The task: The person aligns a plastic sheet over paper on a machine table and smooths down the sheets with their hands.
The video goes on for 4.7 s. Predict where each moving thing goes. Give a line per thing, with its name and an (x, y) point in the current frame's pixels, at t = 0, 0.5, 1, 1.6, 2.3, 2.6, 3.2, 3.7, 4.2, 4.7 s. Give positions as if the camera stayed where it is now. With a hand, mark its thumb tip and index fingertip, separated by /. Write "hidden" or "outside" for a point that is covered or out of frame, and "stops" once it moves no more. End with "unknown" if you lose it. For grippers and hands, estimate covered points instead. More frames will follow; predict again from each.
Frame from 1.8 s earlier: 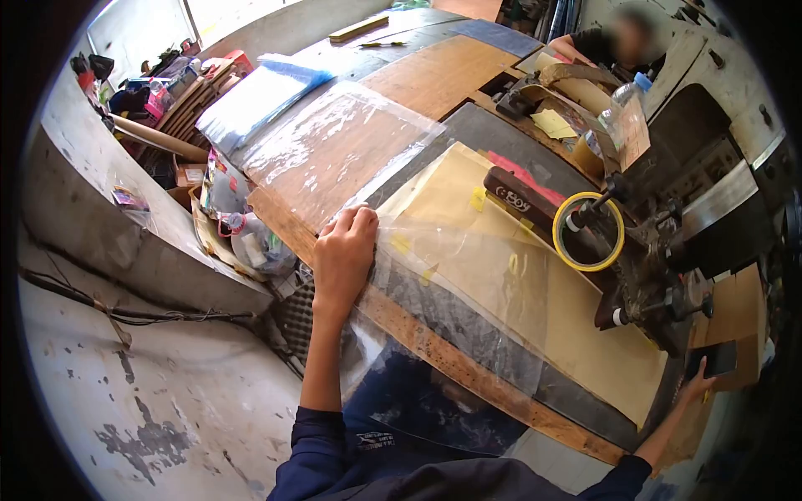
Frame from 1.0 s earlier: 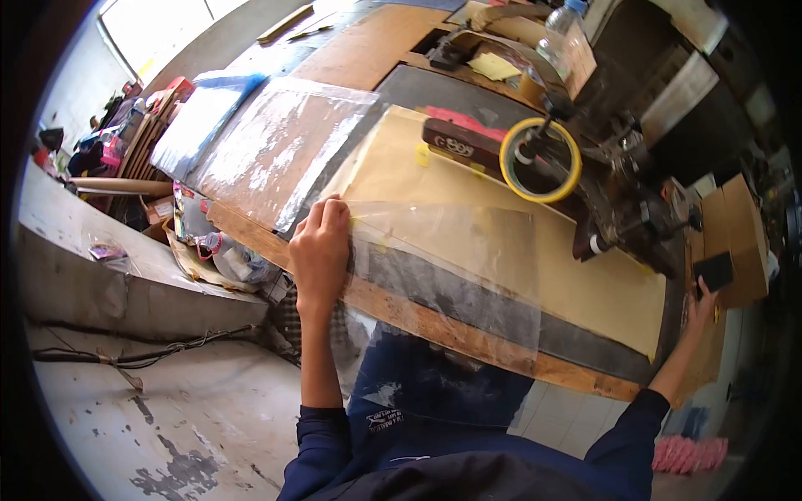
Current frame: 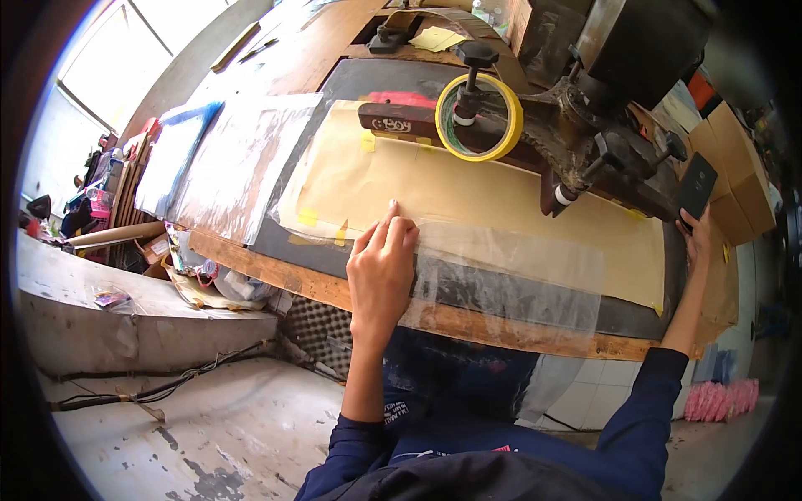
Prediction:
black smartphone with bead strap: (695, 188) (694, 189) (694, 185) (694, 191) (693, 191) (693, 191) (686, 196) (681, 197) stops
right hand: (683, 210)/(698, 193) (683, 210)/(700, 193) (690, 205)/(697, 192) (700, 207)/(698, 193) (700, 206)/(699, 192) (699, 206)/(698, 192) (707, 199)/(689, 204) (707, 202)/(696, 202) (708, 202)/(686, 211) (706, 202)/(682, 203)

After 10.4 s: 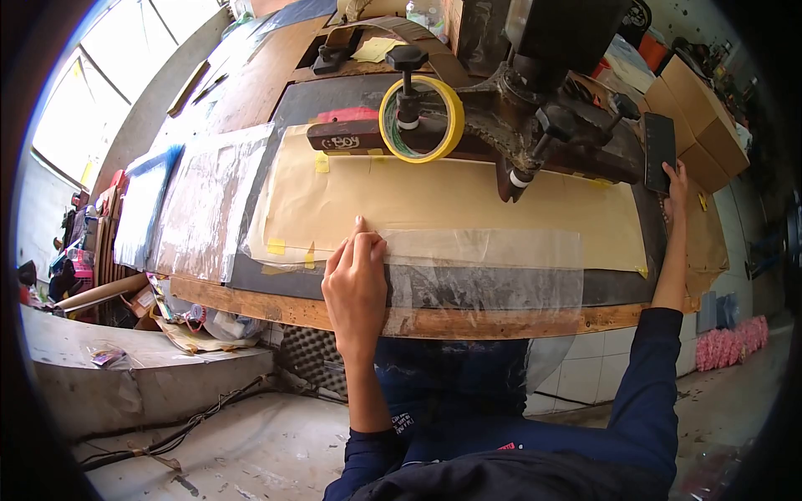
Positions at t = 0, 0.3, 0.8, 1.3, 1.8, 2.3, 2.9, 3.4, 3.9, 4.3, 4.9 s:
black smartphone with bead strap: (659, 153) (654, 157) (647, 162) stops
clear plastic sheet: (480, 301) (480, 300) (479, 300) (478, 301) (478, 301) (478, 300) (479, 301) (484, 302) (507, 298) (495, 315) (662, 364)
left hand: (378, 244)/(363, 224) (378, 242)/(364, 224) (379, 243)/(365, 224) (379, 243)/(364, 223) (378, 243)/(363, 224) (378, 243)/(364, 223) (379, 244)/(363, 222) (380, 246)/(378, 237) (425, 250)/(429, 247) (469, 305)/(471, 257) (562, 322)/(575, 274)
right hand: (664, 161)/(667, 157) (661, 164)/(663, 158) (656, 160)/(656, 164) (641, 162)/(651, 164) (650, 157)/(652, 161) (649, 155)/(649, 165) (643, 151)/(654, 156) (668, 159)/(666, 166) (494, 284)/(506, 238) (554, 359)/(559, 355) unknown

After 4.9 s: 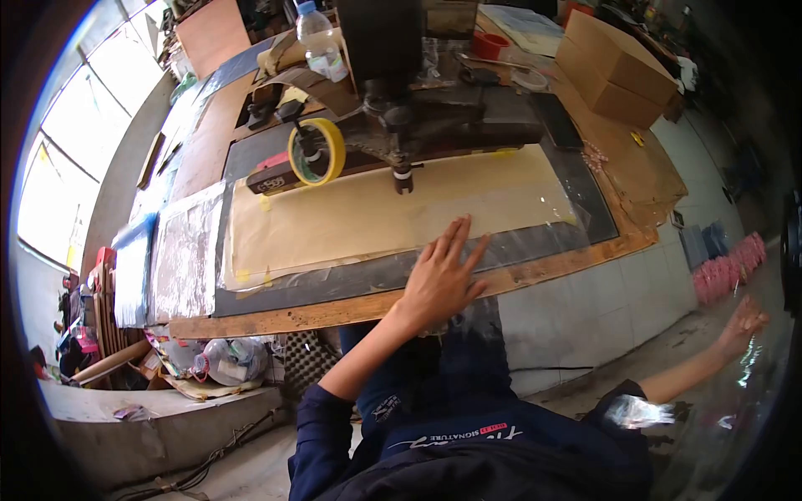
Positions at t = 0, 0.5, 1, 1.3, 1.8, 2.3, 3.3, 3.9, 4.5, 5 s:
clear plastic sheet: (627, 301) (589, 274) (650, 211) (653, 198) (633, 178) stops
clear plastic sheet: hidden hidden hidden hidden (632, 241) (445, 246) hidden (420, 248) stops
left hand: (487, 282)/(485, 236) (563, 272)/(562, 232) (490, 300)/(487, 255) (486, 301)/(484, 255) (558, 279)/(528, 199) (364, 301)/(339, 266) unknown
right hand: (760, 320)/(755, 312) (634, 288)/(629, 285) (684, 223)/(682, 226) (691, 194)/(688, 196) (725, 136)/(708, 112) (526, 204)/(528, 182) (550, 143)/(586, 123) (564, 148)/(582, 116) (568, 149)/(582, 113) (567, 149)/(583, 122)

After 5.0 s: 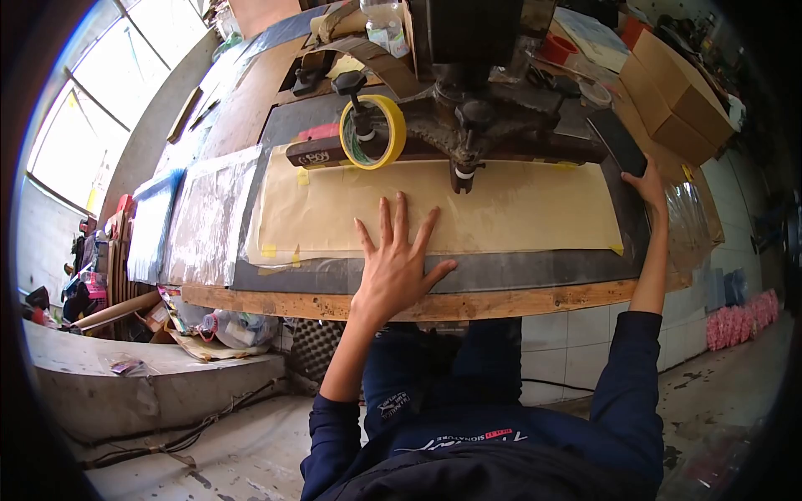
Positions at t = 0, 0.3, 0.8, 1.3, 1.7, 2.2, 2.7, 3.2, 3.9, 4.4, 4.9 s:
black smartphone with bead strap: (618, 142) (618, 148) (618, 149) (618, 149) (618, 149) (618, 149) (618, 149) (617, 148) (615, 142) (662, 153) (739, 367)
right hand: (622, 174)/(642, 149) (618, 185)/(644, 163) (619, 176)/(644, 163) (617, 182)/(646, 159) (535, 260)/(554, 222) (496, 282)/(520, 230) (622, 175)/(647, 155) (616, 178)/(650, 160) (616, 173)/(638, 149) (651, 190)/(667, 174) (691, 365)/(711, 370)

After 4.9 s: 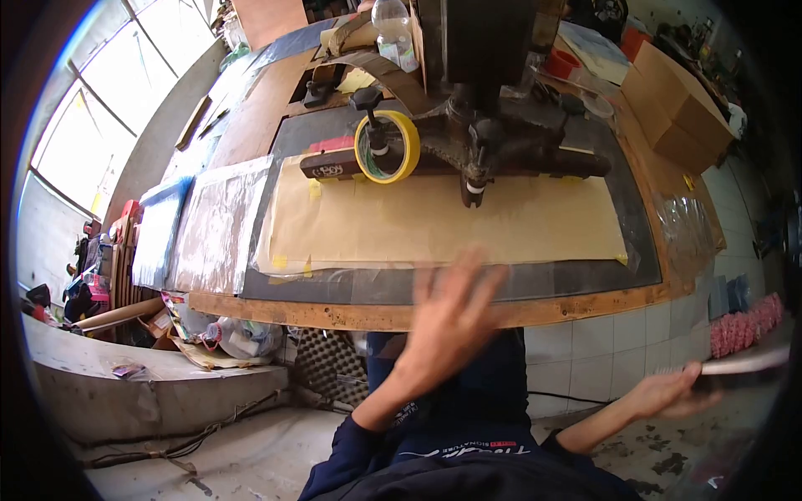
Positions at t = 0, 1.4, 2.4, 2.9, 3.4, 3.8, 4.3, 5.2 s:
black smartphone with bead strap: (742, 364) outside outside outside outside outside outside outside
left hand: (501, 320)/(499, 269) outside unknown
right hand: (695, 367)/(715, 370) outside outside outside outside outside outside outside

